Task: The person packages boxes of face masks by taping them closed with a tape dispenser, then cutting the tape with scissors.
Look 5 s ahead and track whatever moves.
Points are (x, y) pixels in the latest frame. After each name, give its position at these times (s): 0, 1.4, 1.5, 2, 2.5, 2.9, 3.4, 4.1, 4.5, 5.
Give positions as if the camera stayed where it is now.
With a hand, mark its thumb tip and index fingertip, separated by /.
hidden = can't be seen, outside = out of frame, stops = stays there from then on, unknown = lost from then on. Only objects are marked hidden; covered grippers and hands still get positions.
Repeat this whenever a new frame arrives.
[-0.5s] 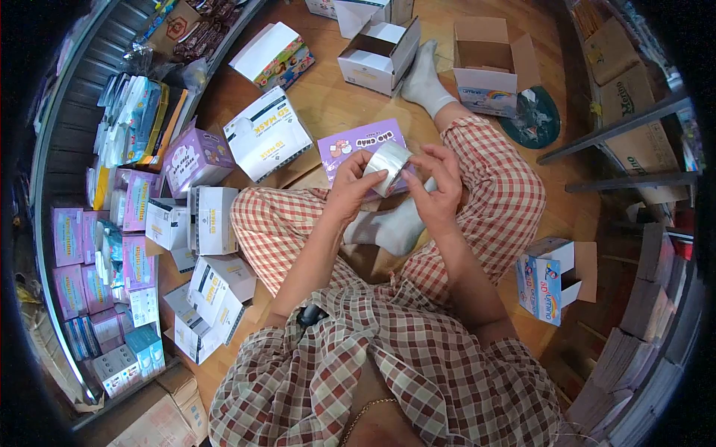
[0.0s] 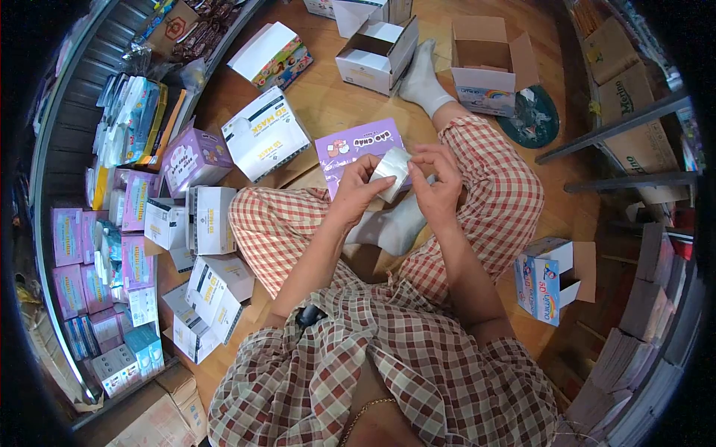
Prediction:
roll of clear tape: (393, 174) (402, 194) (404, 196) (412, 197) (402, 185) (407, 185) (468, 182) (539, 195) (533, 193) (533, 193)
purple Bao Chau mask box: (356, 154) (356, 154) (356, 154) (356, 154) (356, 154) (356, 154) (356, 154) (356, 154) (368, 164) (371, 143)
left hand: (394, 179)/(389, 171) (404, 201)/(400, 189) (406, 202)/(401, 191) (408, 205)/(405, 193) (403, 195)/(396, 184) (406, 193)/(400, 182) (451, 179)/(455, 152) (276, 173)/(258, 132) (313, 174)/(287, 150) (327, 147)/(326, 135)
right hand: (413, 166)/(419, 158) (432, 184)/(430, 180) (434, 185)/(430, 182) (446, 185)/(437, 182) (439, 179)/(438, 171) (431, 191)/(439, 165) (481, 204)/(488, 169) (526, 200)/(547, 209) (410, 164)/(426, 151) (410, 177)/(433, 142)

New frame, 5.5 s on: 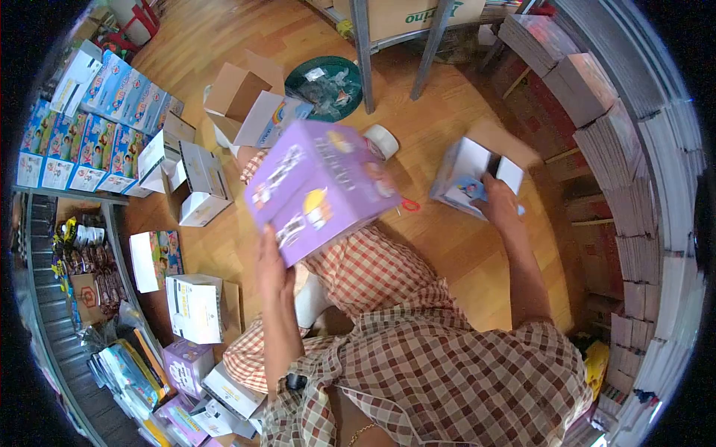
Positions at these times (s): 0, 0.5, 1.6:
purple Bao Chau mask box: (319, 188) (429, 178) (358, 242)
open blue and white mask box: (479, 177) (526, 225) (231, 286)
left hand: (265, 225)/(275, 215) (408, 190)/(386, 178) (195, 383)/(193, 376)
right hand: (476, 200)/(483, 180) (525, 228)/(532, 220) (265, 288)/(261, 290)

